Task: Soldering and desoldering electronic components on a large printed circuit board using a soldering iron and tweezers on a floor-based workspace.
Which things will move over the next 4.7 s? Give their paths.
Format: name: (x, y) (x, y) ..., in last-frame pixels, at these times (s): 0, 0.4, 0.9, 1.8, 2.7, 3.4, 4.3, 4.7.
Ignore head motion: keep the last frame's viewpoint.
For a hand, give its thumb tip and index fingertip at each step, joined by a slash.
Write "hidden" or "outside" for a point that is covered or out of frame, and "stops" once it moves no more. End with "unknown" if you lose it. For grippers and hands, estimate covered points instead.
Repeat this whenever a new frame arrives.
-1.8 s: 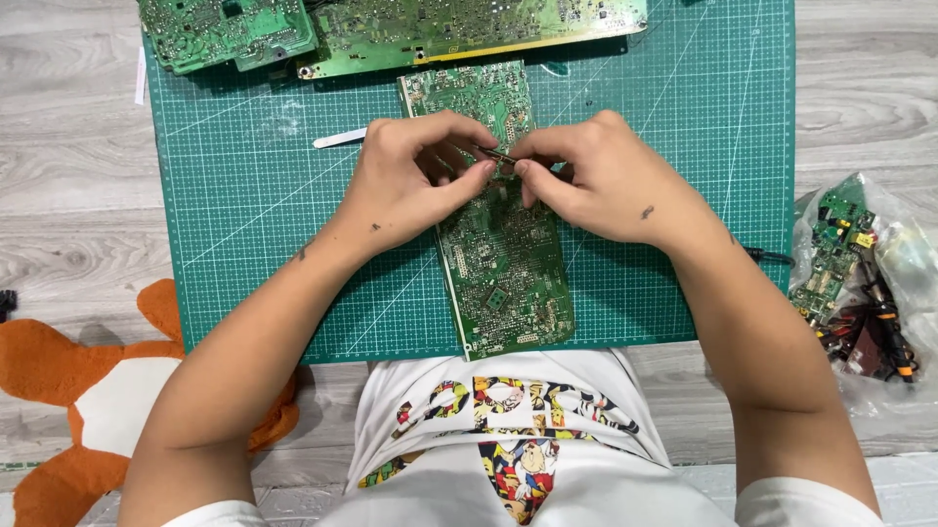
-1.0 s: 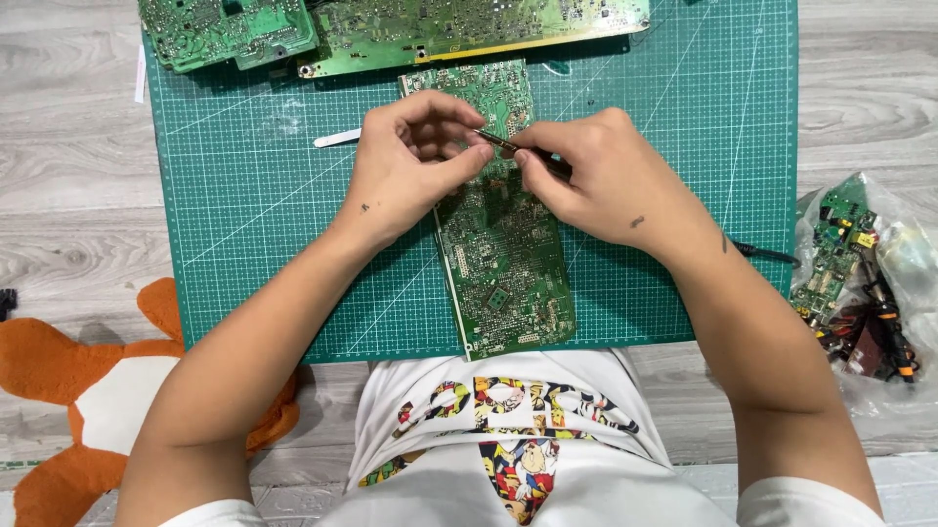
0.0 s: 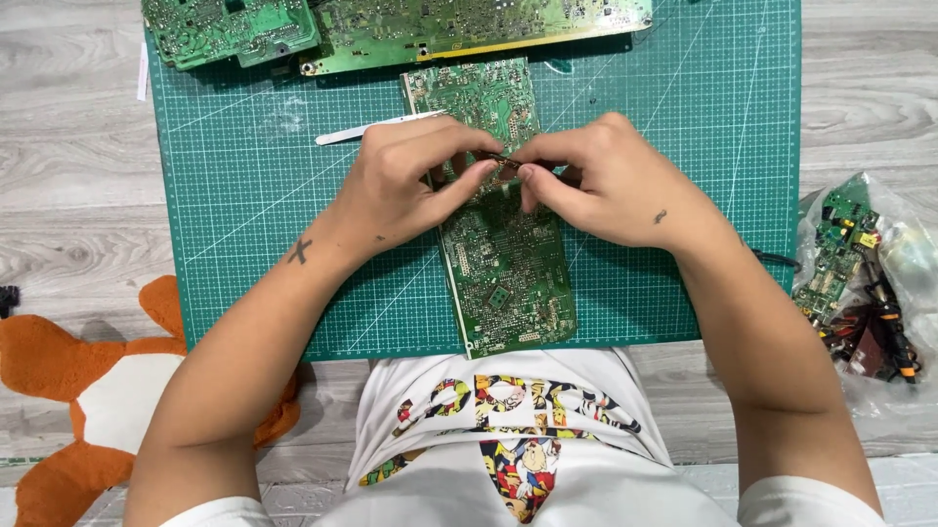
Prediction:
teal-handled soldering iron: (510, 162) (507, 164) (515, 165) (518, 165) (518, 183) (517, 186) (511, 180) (512, 180)
left hand: (486, 168)/(495, 149) (483, 170)/(492, 150) (490, 168)/(496, 148) (490, 177)/(495, 144) (494, 184)/(488, 170) (492, 192)/(491, 171) (490, 184)/(486, 166) (482, 179)/(483, 162)
right hand: (531, 174)/(512, 180) (533, 175)/(516, 139) (537, 178)/(511, 152) (545, 181)/(509, 162) (538, 186)/(520, 175) (537, 190)/(519, 180) (537, 192)/(522, 158) (541, 197)/(516, 165)

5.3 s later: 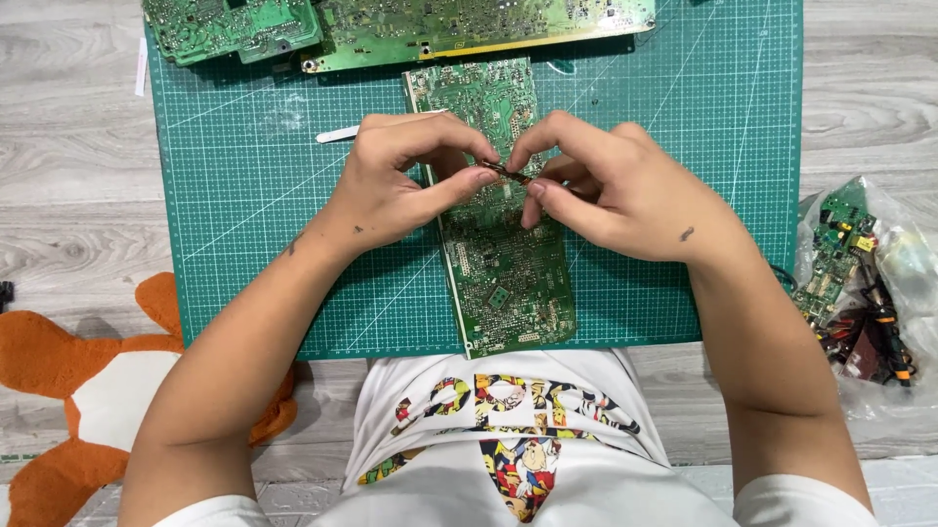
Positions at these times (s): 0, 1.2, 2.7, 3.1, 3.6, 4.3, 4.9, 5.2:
teal-handled soldering iron: (517, 177) (521, 175) (526, 188) (532, 197) (527, 184) (529, 165) (528, 156) (526, 153)
left hand: (490, 179)/(492, 163) (499, 192)/(504, 159) (505, 189)/(519, 175) (514, 201)/(524, 190) (512, 195)/(517, 169) (500, 175)/(511, 156) (503, 162)/(511, 144) (504, 161)/(513, 142)
right hand: (546, 192)/(522, 164) (534, 189)/(542, 171) (548, 190)/(536, 189) (553, 195)/(549, 193) (551, 198)/(546, 189) (549, 176)/(539, 167) (549, 166)/(536, 159) (552, 164)/(538, 163)

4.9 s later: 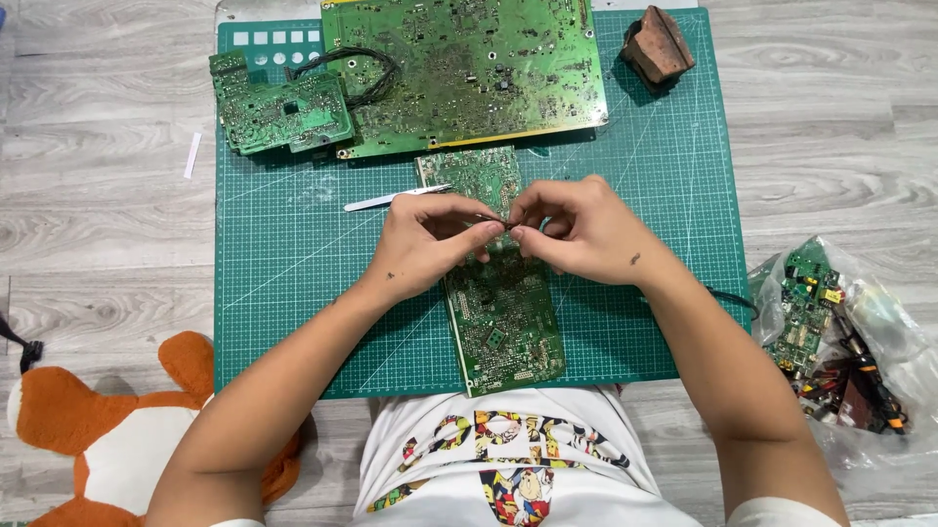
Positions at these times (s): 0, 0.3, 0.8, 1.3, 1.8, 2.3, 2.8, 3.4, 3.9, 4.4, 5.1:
teal-handled soldering iron: (509, 225) (507, 223) (563, 257) (595, 284) (603, 303) (603, 290) (604, 294) (603, 290) (510, 242) (534, 241) (547, 183)
left hand: (490, 231)/(496, 218) (491, 229)/(497, 216) (497, 237)/(501, 225) (496, 276)/(499, 264) (498, 310)/(502, 310) (496, 285)/(497, 273) (498, 292)/(499, 294) (498, 279)/(500, 270) (501, 254)/(508, 218) (501, 238)/(502, 225) (422, 154)/(427, 154)
right hand: (525, 231)/(515, 226) (527, 230)/(516, 229) (534, 238)/(521, 249) (530, 268)/(525, 296) (531, 301)/(539, 333) (532, 275)/(531, 308) (532, 282)/(532, 316) (532, 272)/(527, 303) (535, 245)/(523, 267) (526, 250)/(514, 248) (544, 217)/(564, 204)

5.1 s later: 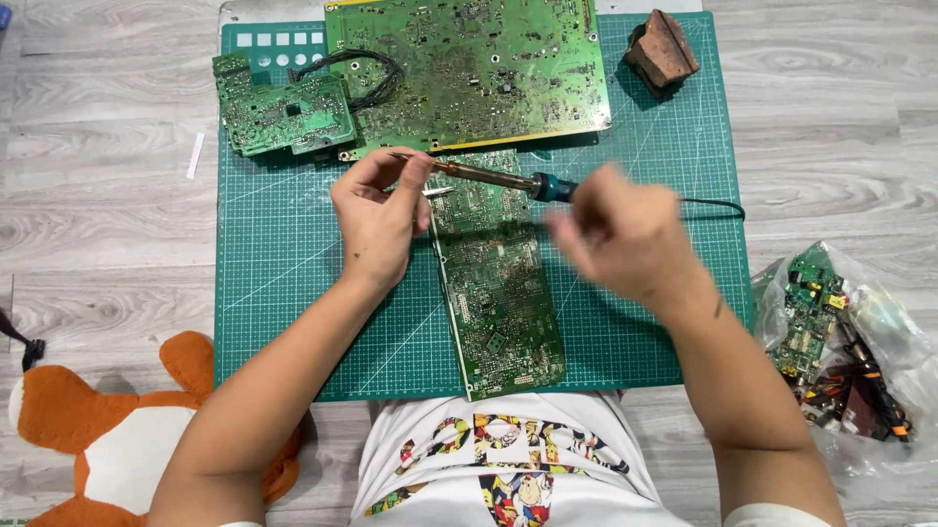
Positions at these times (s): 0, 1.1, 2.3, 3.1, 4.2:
teal-handled soldering iron: (548, 187) (635, 145) (613, 158) (612, 159) (613, 150)
metal tweezers: (437, 192) (412, 202) (429, 217) stops
left hand: (424, 158)/(429, 157) (408, 211)/(406, 196) (425, 221)/(433, 213) stops
right hand: (545, 221)/(564, 208) (596, 145)/(595, 144) (578, 164)/(572, 165) stops

